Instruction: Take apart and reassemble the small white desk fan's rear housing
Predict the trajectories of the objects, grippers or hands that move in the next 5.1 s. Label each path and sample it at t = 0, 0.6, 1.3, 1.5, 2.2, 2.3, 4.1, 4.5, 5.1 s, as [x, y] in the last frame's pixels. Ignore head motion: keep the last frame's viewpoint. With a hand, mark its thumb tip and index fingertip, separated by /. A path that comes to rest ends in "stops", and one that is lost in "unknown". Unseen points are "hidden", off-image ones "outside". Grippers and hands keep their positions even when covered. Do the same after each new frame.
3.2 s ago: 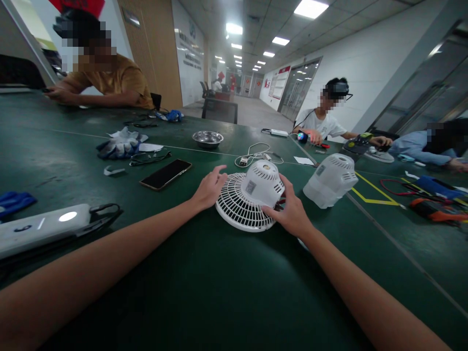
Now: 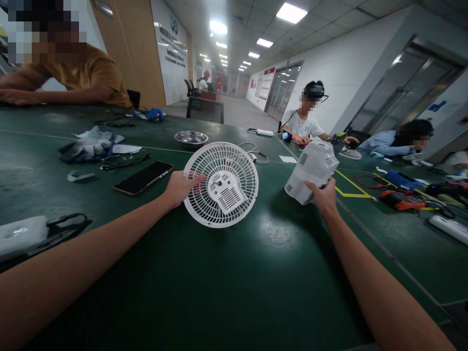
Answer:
white round fan grille with motor: [221, 185] [220, 184] [220, 184] [220, 184] [220, 184] [221, 185] [231, 194] [219, 210] [221, 211]
small white vented motor cover: [297, 191] [298, 192] [296, 193] [295, 192] [297, 191] [297, 192] [257, 175] [257, 175] [258, 181]
tall white plastic housing stack: [314, 168] [316, 167] [315, 168] [314, 168] [325, 161] [327, 161] [306, 177] stops
right hand: [306, 181]/[322, 173] [314, 173]/[337, 161] [314, 174]/[335, 163] [312, 174]/[334, 162] [319, 172]/[347, 160] [313, 174]/[343, 162] [255, 195]/[258, 185] [239, 213]/[245, 191] [260, 193]/[272, 175]

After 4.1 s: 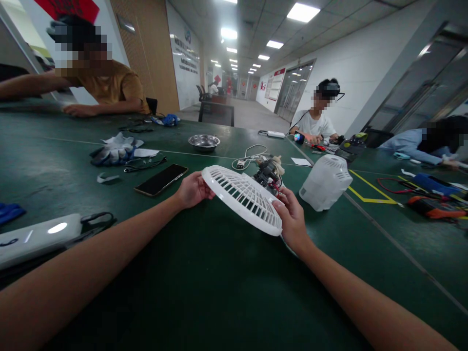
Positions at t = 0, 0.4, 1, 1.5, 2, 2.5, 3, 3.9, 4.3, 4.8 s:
white round fan grille with motor: [245, 198] [232, 213] [234, 214] [232, 215] [232, 219] [229, 228] [230, 228] [240, 226] stops
small white vented motor cover: [276, 176] [276, 176] [272, 185] [250, 188] [251, 193] [249, 198] [250, 198] [253, 200] stops
right hand: [271, 199]/[272, 189] [253, 217]/[259, 195] [274, 197]/[286, 179] [261, 205]/[274, 177] [257, 210]/[265, 179] [256, 217]/[260, 183] [252, 219]/[259, 183] [262, 224]/[262, 183] [262, 225]/[260, 184] [261, 226]/[259, 186]

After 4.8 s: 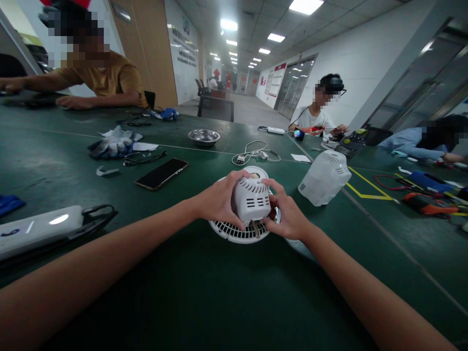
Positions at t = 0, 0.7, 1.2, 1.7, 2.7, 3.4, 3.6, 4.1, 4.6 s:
white round fan grille with motor: [240, 219] [244, 216] [248, 204] [260, 182] [237, 182] stops
small white vented motor cover: [252, 197] [260, 196] [266, 183] [274, 190] [289, 186] [290, 188] [290, 188] [289, 190] [309, 191]
tall white plastic housing stack: [325, 177] [325, 177] [325, 177] [325, 177] [325, 177] [330, 168] [332, 156] [310, 166] [332, 168]
left hand: [241, 226]/[251, 175] [250, 219]/[253, 171] [232, 180]/[232, 168] [224, 172]/[229, 171] [221, 175]/[218, 176] stops
right hand: [261, 221]/[260, 181] [266, 214]/[264, 178] [264, 200]/[280, 169] [282, 185]/[269, 182] [296, 187]/[304, 173] [312, 182]/[335, 177] [309, 176]/[333, 168] [297, 181]/[317, 173] [321, 181]/[342, 170]

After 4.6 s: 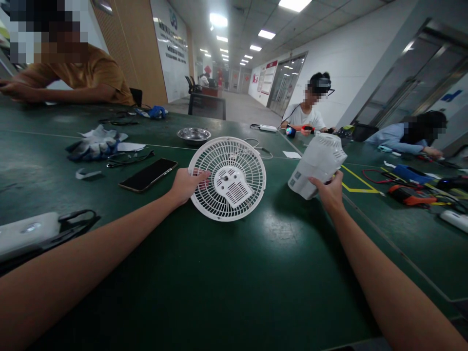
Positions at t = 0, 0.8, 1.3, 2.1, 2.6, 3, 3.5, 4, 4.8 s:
white round fan grille with motor: [227, 179] [228, 179] [229, 180] [234, 183] [222, 205] [224, 206] [224, 206] [222, 208] [221, 212]
small white vented motor cover: [300, 186] [301, 186] [275, 179] [265, 176] [265, 176] [264, 179] [267, 168] [234, 181] [234, 185]
tall white plastic housing stack: [320, 163] [328, 155] [311, 172] stops
left hand: [210, 173]/[208, 174] [210, 172]/[208, 174] [210, 173]/[208, 173] [198, 160]/[208, 174] [211, 174]/[214, 180] [212, 175]/[215, 180] [212, 175]/[214, 179] [212, 174]/[215, 177] [229, 201]/[231, 181]
right hand: [311, 176]/[331, 165] [317, 169]/[346, 157] [269, 193]/[281, 182] [259, 191]/[258, 190] [243, 208]/[257, 198] [265, 190]/[275, 175] [283, 173]/[274, 173] [247, 201]/[257, 171] [249, 202]/[253, 168]

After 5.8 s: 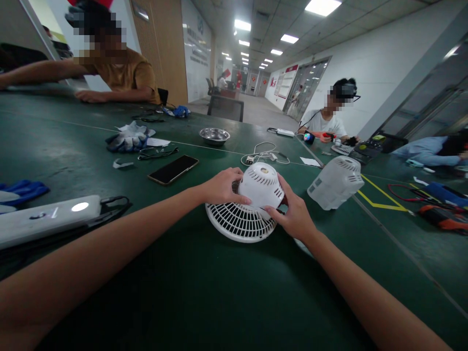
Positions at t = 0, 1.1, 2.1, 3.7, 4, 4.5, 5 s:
white round fan grille with motor: [240, 214] [251, 214] [251, 205] [260, 190] [250, 185] stops
small white vented motor cover: [261, 188] [263, 188] [270, 188] [280, 193] [306, 186] [304, 191] [304, 191]
tall white plastic housing stack: [336, 182] [336, 182] [336, 182] [336, 182] [336, 182] [345, 181] [342, 177]
left hand: [251, 203]/[251, 188] [252, 215]/[259, 161] [245, 188]/[243, 163] [243, 179]/[238, 180] [236, 177]/[231, 177] stops
right hand: [265, 207]/[276, 172] [267, 213]/[277, 174] [280, 205]/[285, 173] [291, 189]/[294, 178] [301, 194]/[315, 175] [326, 186]/[344, 173] [323, 190]/[347, 186]

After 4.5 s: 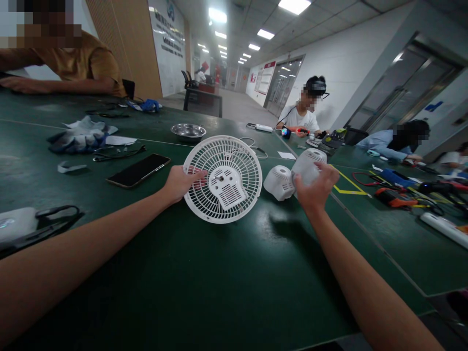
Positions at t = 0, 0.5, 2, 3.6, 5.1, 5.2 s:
small white vented motor cover: [279, 182] [279, 182] [296, 186] [298, 187] [272, 178] [272, 178]
tall white plastic housing stack: [309, 170] [310, 166] [316, 163] [321, 162] [309, 175] [309, 175]
right hand: [297, 176]/[312, 163] [297, 180]/[316, 175] [313, 170]/[330, 164] [317, 169]/[341, 159] [248, 189]/[236, 192] [247, 189]/[235, 191]

